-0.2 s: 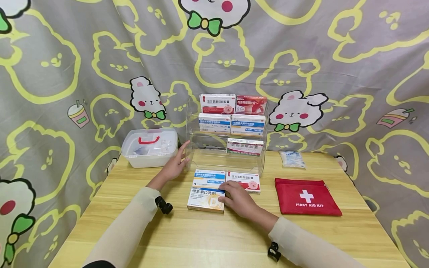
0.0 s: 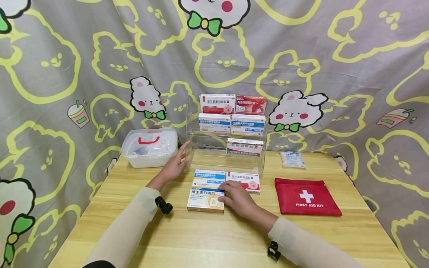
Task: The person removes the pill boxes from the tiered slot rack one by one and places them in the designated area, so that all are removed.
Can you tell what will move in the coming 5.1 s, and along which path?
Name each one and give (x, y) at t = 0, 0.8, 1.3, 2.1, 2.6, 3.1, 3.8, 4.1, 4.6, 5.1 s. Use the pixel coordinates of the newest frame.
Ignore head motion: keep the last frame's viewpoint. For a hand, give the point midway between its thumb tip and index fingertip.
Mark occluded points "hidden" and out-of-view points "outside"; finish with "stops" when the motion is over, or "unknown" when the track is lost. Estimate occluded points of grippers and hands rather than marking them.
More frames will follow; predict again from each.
right hand: (218, 195) (218, 194) (219, 194) (228, 173) (236, 155) (241, 142) (242, 142) (242, 142) (242, 141) (241, 139)

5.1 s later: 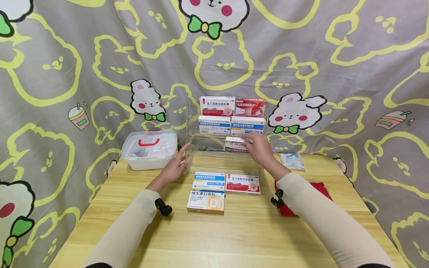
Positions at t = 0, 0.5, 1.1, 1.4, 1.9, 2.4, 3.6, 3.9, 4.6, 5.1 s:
white, magenta and green pill box: (243, 145) (243, 142) (243, 142) (242, 150) (243, 168) (245, 185) (245, 201) (245, 202) stops
right hand: (240, 141) (242, 137) (242, 137) (241, 144) (242, 162) (243, 178) (241, 194) stops

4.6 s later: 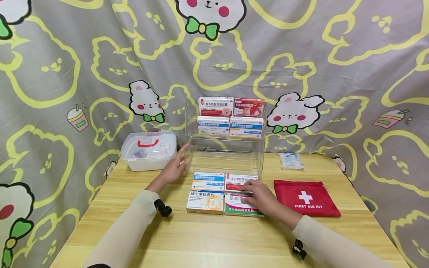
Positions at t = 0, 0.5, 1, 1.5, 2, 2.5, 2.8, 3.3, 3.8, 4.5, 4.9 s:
right hand: (240, 197) (240, 197) (239, 194) (238, 180) (233, 158) (227, 130) (224, 118) stops

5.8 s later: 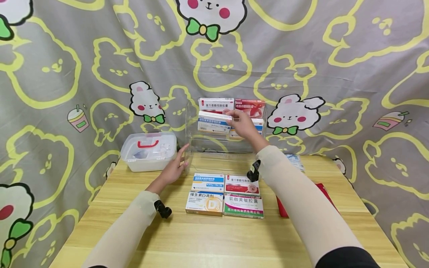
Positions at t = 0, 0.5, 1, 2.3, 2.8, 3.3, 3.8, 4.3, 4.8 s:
white and blue pill box: (215, 122) (216, 123) (219, 126) (216, 164) (215, 184) (208, 205) (202, 215) (203, 221) (200, 225)
right hand: (226, 118) (227, 117) (229, 116) (230, 157) (228, 178) (221, 197) (215, 206) (214, 210) (210, 217)

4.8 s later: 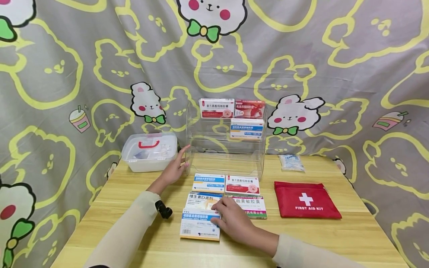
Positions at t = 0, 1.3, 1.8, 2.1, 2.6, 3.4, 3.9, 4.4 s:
right hand: (211, 217) (207, 223) (207, 219) (208, 218) (209, 217) (226, 182) (236, 152) (242, 128)

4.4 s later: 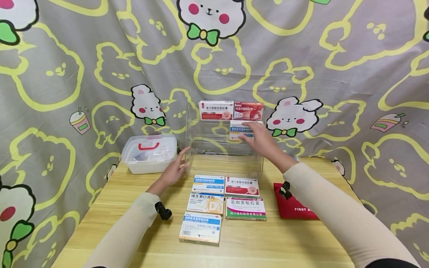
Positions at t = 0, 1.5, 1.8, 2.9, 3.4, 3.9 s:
right hand: (241, 130) (245, 125) (245, 124) (245, 119) (246, 118) (244, 129)

